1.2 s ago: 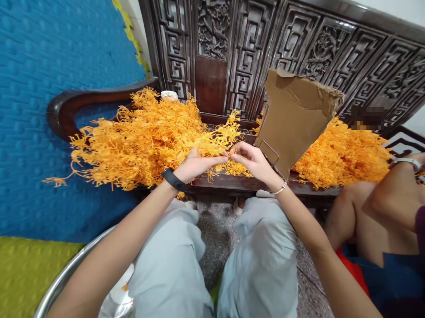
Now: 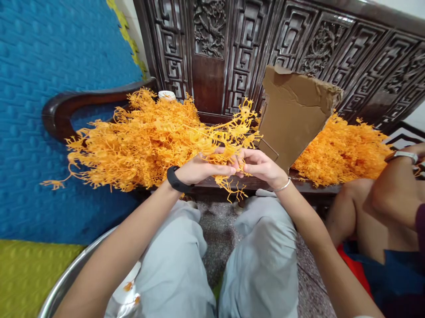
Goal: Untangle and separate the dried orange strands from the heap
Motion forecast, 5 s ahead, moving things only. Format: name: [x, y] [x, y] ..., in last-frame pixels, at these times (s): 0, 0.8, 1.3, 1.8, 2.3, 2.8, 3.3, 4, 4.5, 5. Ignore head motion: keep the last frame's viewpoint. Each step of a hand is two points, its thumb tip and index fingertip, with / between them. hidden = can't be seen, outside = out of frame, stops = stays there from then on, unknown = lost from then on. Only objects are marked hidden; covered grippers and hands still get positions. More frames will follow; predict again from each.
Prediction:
branching orange sprig: [229, 141] [223, 145] [219, 136] [230, 142] [201, 118] [199, 118] [217, 134] [212, 135] [220, 154] [216, 152]
left hand: [237, 174]/[235, 171] [231, 179]/[228, 177] [236, 156]/[235, 156] [248, 159]/[245, 157] [227, 131]/[221, 130] [225, 133]/[223, 135] [237, 153]/[233, 152] unknown
right hand: [244, 169]/[242, 168] [245, 170]/[245, 167] [239, 160]/[240, 159] [239, 159]/[238, 158] [238, 139]/[232, 147] [231, 145]/[237, 149] [238, 145]/[242, 147] [229, 154]/[228, 146] [235, 150]/[241, 146] [232, 151]/[236, 151]

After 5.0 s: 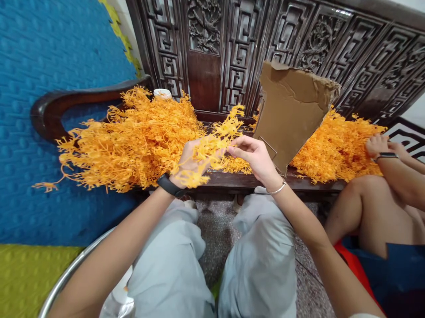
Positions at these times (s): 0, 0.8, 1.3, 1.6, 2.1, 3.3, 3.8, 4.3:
branching orange sprig: [211, 150] [215, 135] [150, 119] [189, 122] [203, 140] [208, 147] [213, 160] [214, 174]
left hand: [227, 154]/[225, 147] [233, 165]/[229, 166] [204, 180]/[206, 182] [220, 153]/[222, 153] [219, 152]/[222, 157] [207, 142]/[218, 146] [168, 114]/[209, 136] [220, 157]/[222, 155]
right hand: [227, 150]/[231, 149] [235, 159]/[233, 162] [257, 127]/[255, 134] [229, 150]/[230, 151] [230, 160]/[230, 161] [228, 149]/[227, 149] [237, 144]/[237, 144] [235, 152]/[234, 152]

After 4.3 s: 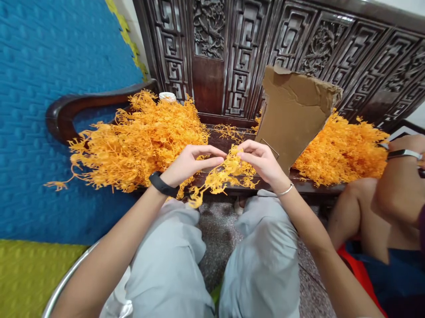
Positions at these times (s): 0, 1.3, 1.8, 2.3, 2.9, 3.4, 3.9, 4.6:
branching orange sprig: [218, 175] [222, 189] [221, 193] [220, 192] [226, 191] [218, 200] [210, 185] [221, 180]
left hand: [224, 158]/[226, 156] [232, 163]/[227, 170] [240, 164]/[234, 169] [236, 161]/[232, 164] [237, 161]/[235, 167] [230, 164]/[227, 172] [216, 155]/[213, 161] [229, 158]/[223, 159]
right hand: [238, 154]/[238, 154] [236, 159]/[234, 158] [236, 155]/[237, 155] [235, 156]/[236, 156] [241, 152]/[243, 154] [274, 134]/[272, 136] [241, 159]/[237, 157] [240, 154]/[235, 148]

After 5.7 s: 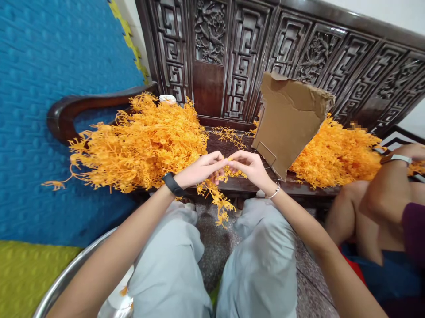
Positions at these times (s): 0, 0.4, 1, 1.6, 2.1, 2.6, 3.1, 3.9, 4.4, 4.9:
branching orange sprig: [218, 194] [206, 204] [208, 216] [219, 208] [221, 191] [224, 186] [223, 188] [220, 188] [220, 202] [223, 192]
left hand: [232, 164]/[224, 168] [230, 177]/[221, 174] [231, 186]/[221, 177] [238, 182]/[229, 175] [236, 170]/[228, 167] [235, 164]/[228, 160] [236, 163]/[226, 166] [232, 154]/[227, 171] [236, 149]/[216, 170] [214, 133]/[200, 158]
right hand: [228, 164]/[229, 165] [226, 168]/[229, 168] [232, 171]/[228, 174] [241, 146]/[240, 147] [240, 162]/[239, 160] [240, 153]/[237, 151] [230, 157]/[228, 154] [230, 165]/[232, 167] [232, 164]/[235, 170] [244, 145]/[246, 151]

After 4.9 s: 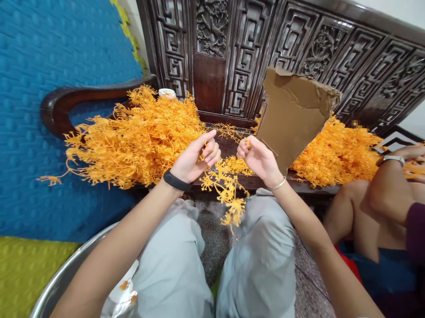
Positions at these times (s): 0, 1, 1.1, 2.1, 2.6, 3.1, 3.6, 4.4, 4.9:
branching orange sprig: [226, 190] [224, 179] [223, 178] [225, 176] [224, 174] [225, 176] [225, 177] [214, 182] [214, 178]
left hand: [217, 129]/[202, 155] [219, 136]/[226, 146] [220, 143]/[227, 145] [226, 153]/[215, 150] [229, 152]/[217, 149] [228, 146]/[222, 156] [230, 153]/[222, 169] [222, 132]/[213, 157] [221, 133]/[213, 156]
right hand: [247, 142]/[248, 148] [234, 162]/[231, 159] [231, 162]/[229, 159] [224, 152]/[227, 161] [221, 158]/[225, 157] [227, 153]/[231, 155] [224, 159]/[228, 158] [229, 159]/[232, 161] [235, 155]/[239, 152]

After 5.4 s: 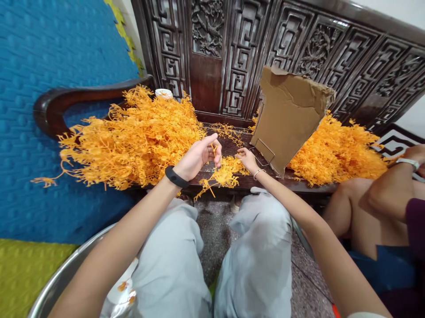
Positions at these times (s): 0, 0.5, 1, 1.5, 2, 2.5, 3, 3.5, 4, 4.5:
branching orange sprig: [219, 177] [216, 184] [217, 185] [214, 182] [221, 176] [221, 190] [215, 199] [209, 193] [207, 181] [221, 178]
left hand: [220, 134]/[219, 153] [217, 136]/[210, 154] [221, 146]/[212, 158] [223, 145]/[212, 158] [219, 139]/[212, 155] [215, 132]/[202, 154] [219, 134]/[199, 161] [194, 120]/[182, 152] [202, 128]/[192, 152] [211, 127]/[209, 149]
right hand: [236, 156]/[238, 153] [232, 149]/[231, 151] [219, 171]/[225, 166] [220, 170]/[220, 160] [223, 162]/[226, 161] [225, 163]/[228, 166] [229, 173]/[234, 173] [238, 173]/[241, 175] [232, 153]/[235, 151] [234, 159]/[233, 157]

